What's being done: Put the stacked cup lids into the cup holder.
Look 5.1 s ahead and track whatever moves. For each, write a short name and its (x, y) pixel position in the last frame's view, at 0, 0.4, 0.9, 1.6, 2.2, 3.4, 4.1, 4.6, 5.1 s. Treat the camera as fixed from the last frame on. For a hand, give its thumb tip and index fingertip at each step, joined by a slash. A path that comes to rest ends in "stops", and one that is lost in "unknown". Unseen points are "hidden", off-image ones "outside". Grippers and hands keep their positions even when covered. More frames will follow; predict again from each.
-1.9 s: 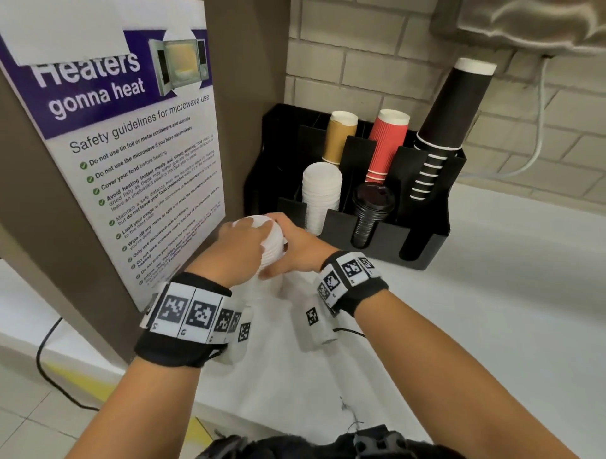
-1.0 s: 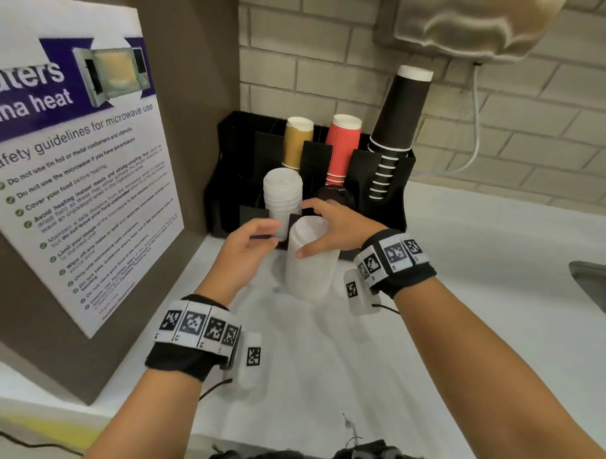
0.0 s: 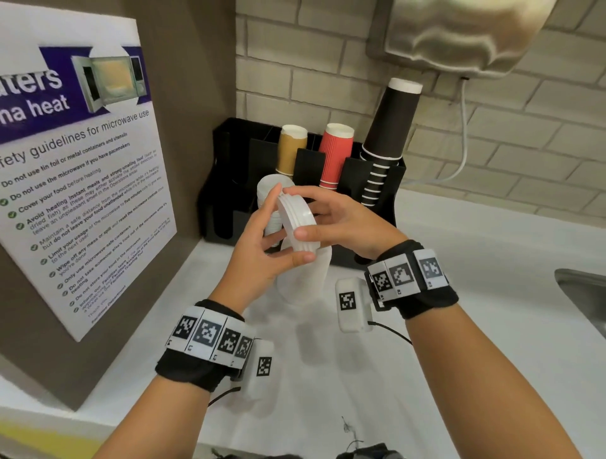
small bunch of white lids: (298, 222) (337, 186) (366, 217) (362, 255) hidden hidden hidden (366, 247) hidden
small bunch of white lids: hidden hidden hidden hidden (297, 246) (309, 244) (316, 239) (374, 195) (359, 236)
left hand: (315, 253)/(279, 182) (299, 239)/(269, 181) (267, 232)/(261, 202) (260, 233)/(260, 212) (262, 242)/(264, 227) (320, 274)/(294, 204) (333, 275)/(301, 200) (272, 238)/(256, 199) (253, 238)/(252, 218)
right hand: (293, 234)/(285, 194) (325, 196)/(332, 156) (368, 238)/(366, 198) (358, 260)/(362, 242) (288, 274)/(290, 225) (305, 243)/(300, 211) (306, 254)/(308, 211) (364, 209)/(372, 177) (365, 256)/(360, 226)

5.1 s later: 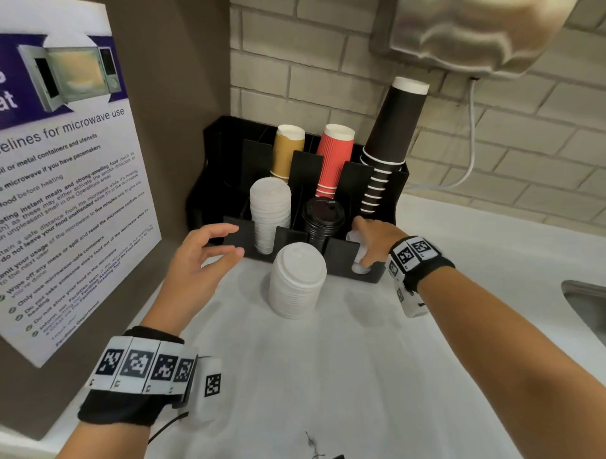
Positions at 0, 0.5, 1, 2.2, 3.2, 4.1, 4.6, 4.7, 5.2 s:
small bunch of white lids: (357, 246) (359, 261) (362, 249) (362, 249) hidden hidden hidden hidden hidden
small bunch of white lids: hidden hidden (291, 265) (295, 277) (333, 237) (357, 245) (357, 251) (359, 248) (363, 248)
left hand: (240, 250)/(239, 228) (236, 256)/(236, 234) (243, 256)/(242, 238) (313, 306)/(300, 231) (305, 299)/(274, 207) (242, 257)/(240, 237) (245, 257)/(243, 239) (246, 257)/(246, 240) (251, 262)/(251, 245)
right hand: (362, 267)/(359, 234) (358, 270)/(354, 242) (284, 279)/(286, 235) (294, 285)/(300, 233) (323, 245)/(339, 197) (362, 263)/(354, 229) (366, 258)/(358, 233) (367, 249)/(359, 227) (279, 305)/(276, 247)

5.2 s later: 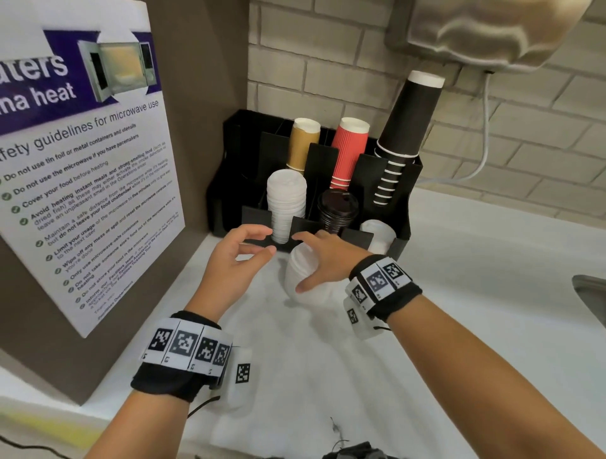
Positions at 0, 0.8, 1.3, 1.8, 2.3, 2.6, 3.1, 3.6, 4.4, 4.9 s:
small bunch of white lids: (303, 261) (322, 243) (336, 251) (334, 256) (370, 213) (383, 206) (374, 227) (372, 228) (381, 227) (381, 227)
small bunch of white lids: hidden hidden hidden hidden hidden hidden hidden hidden (305, 260) (311, 246)
left hand: (272, 247)/(272, 231) (333, 282)/(310, 210) (348, 296)/(325, 209) (349, 297)/(324, 212) (318, 270)/(293, 205) (273, 248)/(272, 230) (266, 249)/(269, 234) (267, 251)/(269, 235) (279, 254)/(280, 238) (323, 279)/(303, 210)
right hand: (296, 290)/(292, 236) (313, 258)/(313, 214) (326, 262)/(326, 213) (319, 267)/(324, 214) (353, 225)/(362, 179) (373, 225)/(377, 187) (374, 249)/(376, 213) (373, 252)/(376, 224) (301, 280)/(299, 239) (307, 251)/(304, 215)

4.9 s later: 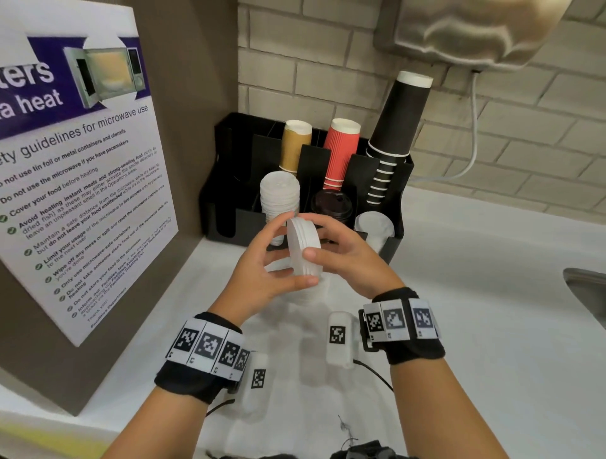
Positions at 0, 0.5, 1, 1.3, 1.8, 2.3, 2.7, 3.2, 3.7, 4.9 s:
small bunch of white lids: (304, 247) (306, 248) (382, 197) (368, 219) (366, 220) (364, 222) (375, 222) stops
small bunch of white lids: hidden hidden hidden hidden hidden hidden (298, 273) (304, 248) (317, 260) (384, 192)
left hand: (318, 279)/(296, 212) (320, 286)/(297, 212) (290, 268)/(257, 200) (285, 267)/(256, 204) (286, 265)/(260, 205) (284, 261)/(264, 210) (271, 255)/(270, 236) (294, 272)/(275, 226) (325, 295)/(310, 223) (285, 269)/(273, 228)
right hand: (301, 252)/(298, 216) (300, 264)/(300, 218) (372, 217)/(382, 180) (373, 242)/(366, 201) (372, 245)/(365, 207) (372, 249)/(365, 203) (294, 296)/(289, 251) (297, 269)/(294, 230) (314, 270)/(311, 227) (373, 212)/(382, 176)

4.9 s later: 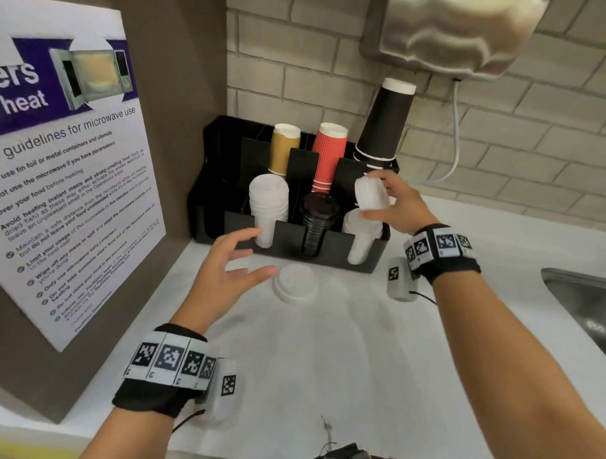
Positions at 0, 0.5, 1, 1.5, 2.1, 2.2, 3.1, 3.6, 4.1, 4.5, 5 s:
stack of white cup lids: (296, 284) (296, 284) (296, 284) (296, 284) (296, 284) (296, 284) (290, 252) (320, 255) (315, 250) (392, 191) (359, 214)
small bunch of white lids: (370, 194) (356, 214) (354, 220) (354, 216) (351, 219) (351, 218) (366, 218) (366, 218) (366, 218) (366, 218) hidden
left hand: (273, 270)/(262, 230) (263, 264)/(256, 234) (256, 265)/(249, 236) (257, 267)/(251, 237) (255, 264)/(251, 240) (253, 263)/(251, 241) (295, 287)/(274, 226) (329, 298)/(315, 222) (324, 295)/(304, 215) (265, 257)/(254, 223) (258, 258)/(254, 234)
right hand: (360, 214)/(369, 179) (361, 238)/(355, 200) (359, 233)/(346, 206) (353, 242)/(353, 200) (360, 242)/(359, 206) (361, 238)/(360, 197) (281, 269)/(279, 228) (309, 276)/(310, 226) (298, 275)/(306, 225) (376, 209)/(389, 177) (355, 232)/(354, 195)

